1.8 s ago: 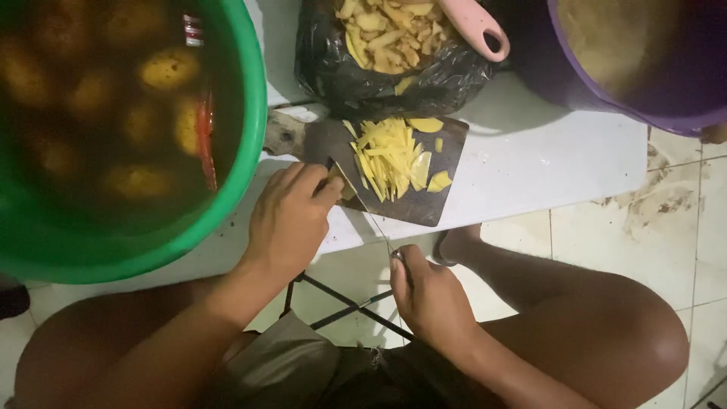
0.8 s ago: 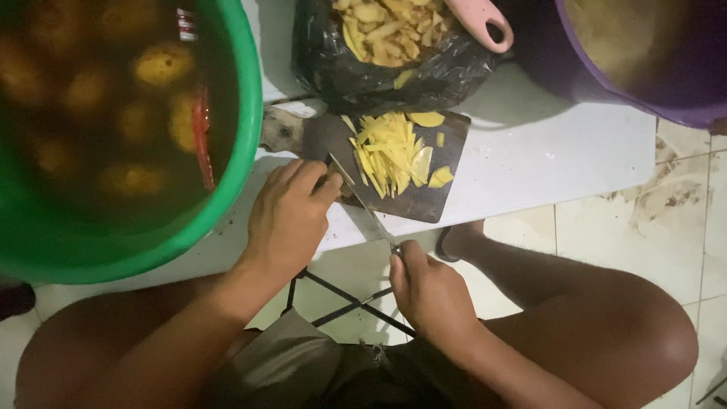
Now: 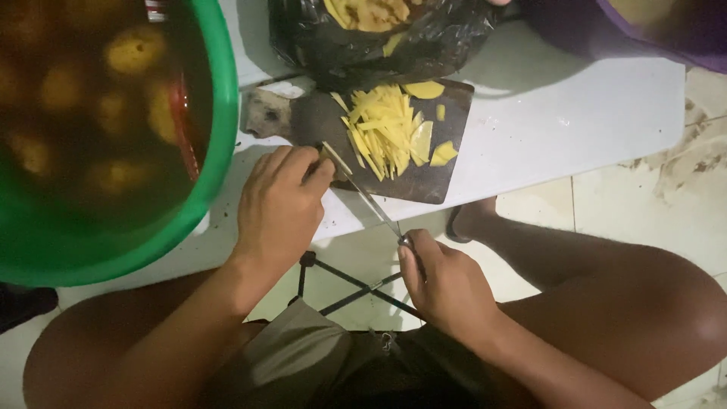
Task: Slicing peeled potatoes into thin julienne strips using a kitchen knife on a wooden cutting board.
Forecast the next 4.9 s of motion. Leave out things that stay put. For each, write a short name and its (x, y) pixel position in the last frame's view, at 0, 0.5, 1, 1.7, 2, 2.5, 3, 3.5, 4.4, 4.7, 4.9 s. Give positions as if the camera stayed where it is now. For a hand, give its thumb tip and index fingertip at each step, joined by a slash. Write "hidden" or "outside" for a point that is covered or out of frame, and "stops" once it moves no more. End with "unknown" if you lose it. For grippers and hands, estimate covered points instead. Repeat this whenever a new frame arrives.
kitchen knife with dark handle: (377, 209) (373, 209) (373, 207) (371, 205) (378, 212) (388, 203) (431, 222) (428, 208) (497, 212) (392, 215) (372, 207)
peeled potato piece: (332, 168) (329, 170) (328, 170) (329, 169) (331, 165) (331, 166) (328, 174) (329, 186) (329, 186) (329, 186) (324, 177)
left hand: (304, 184)/(325, 163) (295, 181)/(323, 165) (298, 185)/(324, 163) (297, 184)/(323, 162) (310, 176)/(325, 165) (317, 177)/(325, 169) (330, 181)/(333, 174) (372, 234)/(375, 174) (357, 188)/(355, 135) (318, 192)/(318, 174) (321, 176)/(322, 172)
right hand: (404, 255)/(414, 256) (399, 257)/(413, 259) (399, 254)/(413, 254) (396, 251)/(413, 256) (401, 259)/(414, 262) (411, 248)/(407, 245) (439, 266)/(434, 255) (442, 250)/(452, 228) (505, 275)/(486, 247) (414, 270)/(407, 252) (398, 252)/(395, 247)

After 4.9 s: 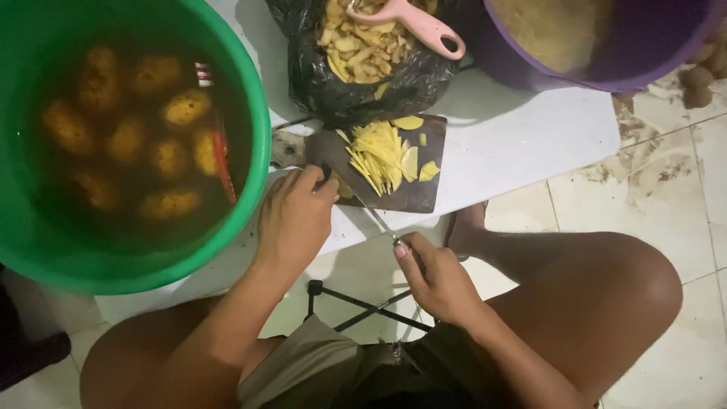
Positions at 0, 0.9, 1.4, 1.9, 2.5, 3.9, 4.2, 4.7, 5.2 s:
left hand: (332, 195)/(333, 192) (320, 197)/(333, 189) (321, 200)/(334, 188) (322, 195)/(333, 185) (317, 203)/(334, 190) (318, 198)/(333, 194) (317, 207)/(335, 191) (312, 211)/(331, 199) (308, 214)/(330, 196)
right hand: (401, 253)/(398, 251) (396, 249)/(402, 258) (398, 247)/(406, 258) (394, 245)/(404, 254) (404, 257)/(417, 273) (409, 260)/(424, 276) (402, 257)/(415, 270) (398, 259)/(418, 271) (407, 258)/(421, 274)

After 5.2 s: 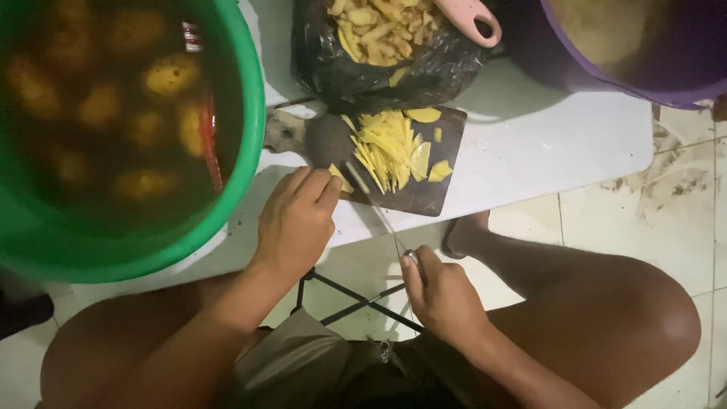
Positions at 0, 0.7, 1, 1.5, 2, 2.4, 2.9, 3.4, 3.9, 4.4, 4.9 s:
kitchen knife with dark handle: (387, 225) (376, 224) (373, 220) (388, 224) (375, 225) (373, 221) (383, 227) (374, 228) (371, 223) (383, 228) (372, 226)
left hand: (303, 206)/(329, 189) (308, 203)/(332, 183) (323, 194)/(338, 180) (306, 201)/(332, 184) (312, 197)/(334, 179) (323, 188)/(336, 182) (314, 189)/(331, 183) (316, 198)/(332, 180) (322, 189)/(334, 182) (310, 195)/(328, 186) (320, 181)/(323, 191)
right hand: (407, 263)/(420, 281) (396, 264)/(412, 281) (396, 253)/(403, 265) (408, 260)/(418, 281) (394, 262)/(404, 276) (394, 258)/(403, 268) (398, 263)/(407, 283) (392, 263)/(402, 281) (391, 260)/(401, 270) (398, 265)/(409, 285) (389, 263)/(401, 280)

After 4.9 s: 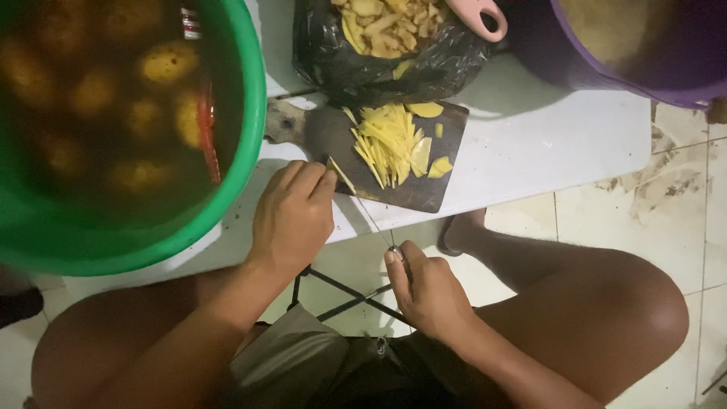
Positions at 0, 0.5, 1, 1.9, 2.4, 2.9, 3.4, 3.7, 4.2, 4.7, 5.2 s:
left hand: (321, 175)/(324, 184) (326, 183)/(329, 171) (325, 183)/(330, 173) (323, 180)/(327, 172) (327, 178)/(328, 171) (316, 174)/(316, 172) (319, 174)/(319, 181) (319, 176)/(323, 173) (315, 171)/(311, 193) (310, 175)/(311, 193) (323, 174)/(321, 166)
right hand: (389, 258)/(401, 276) (388, 251)/(392, 266) (404, 259)/(406, 270) (387, 254)/(392, 266) (402, 259)/(402, 272) (387, 260)/(401, 282) (384, 257)/(398, 277) (390, 258)/(394, 270) (387, 260)/(402, 283) (382, 260)/(397, 283) (396, 252)/(397, 269)

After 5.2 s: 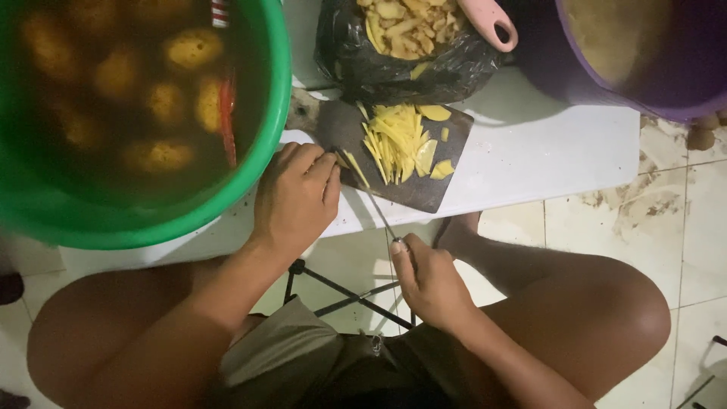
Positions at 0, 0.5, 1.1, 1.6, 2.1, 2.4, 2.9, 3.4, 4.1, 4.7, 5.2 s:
kitchen knife with dark handle: (381, 212) (378, 213) (385, 217) (375, 211) (372, 212) (370, 212) (414, 215) (405, 198) (412, 198) (415, 215) (413, 217)
left hand: (337, 166)/(335, 158) (335, 164)/(336, 156) (331, 164)/(330, 169) (329, 165)/(328, 159) (330, 166)/(333, 158) (326, 168)/(327, 161) (333, 170)/(337, 141) (335, 210)/(356, 183) (350, 222)/(363, 179) (355, 218)/(367, 183) (356, 220)/(366, 179)
right hand: (401, 247)/(400, 265) (397, 247)/(397, 261) (405, 256)/(409, 271) (396, 247)/(390, 262) (391, 247)/(389, 261) (389, 247)/(388, 260) (419, 239)/(423, 247) (409, 228)/(425, 212) (416, 229)/(429, 214) (420, 243)/(433, 226) (421, 246)/(431, 228)

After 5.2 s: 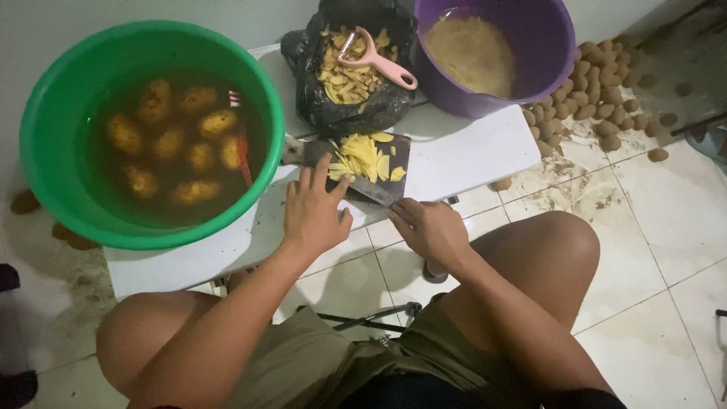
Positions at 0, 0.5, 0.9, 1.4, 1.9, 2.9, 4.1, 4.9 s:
kitchen knife with dark handle: (384, 200) (386, 202) (394, 201) (423, 188) (449, 162) (456, 167) (452, 165) (374, 202)
pile of julienned potato strips: (358, 157) (356, 156) (358, 157) (357, 159) (373, 153) (371, 160) (369, 159) (362, 153)
left hand: (344, 212)/(346, 183) (349, 214)/(344, 173) (360, 207)/(343, 173) (348, 189)/(339, 174) (381, 164)/(378, 146) (387, 159)/(377, 149) (375, 144)/(373, 144) (323, 174)/(324, 175)
right hand: (394, 218)/(400, 208) (399, 220)/(405, 211) (413, 220)/(416, 213) (445, 208)/(444, 197) (467, 193)/(465, 178) (475, 192)/(468, 181) (475, 192)/(469, 180) (399, 217)/(390, 221)

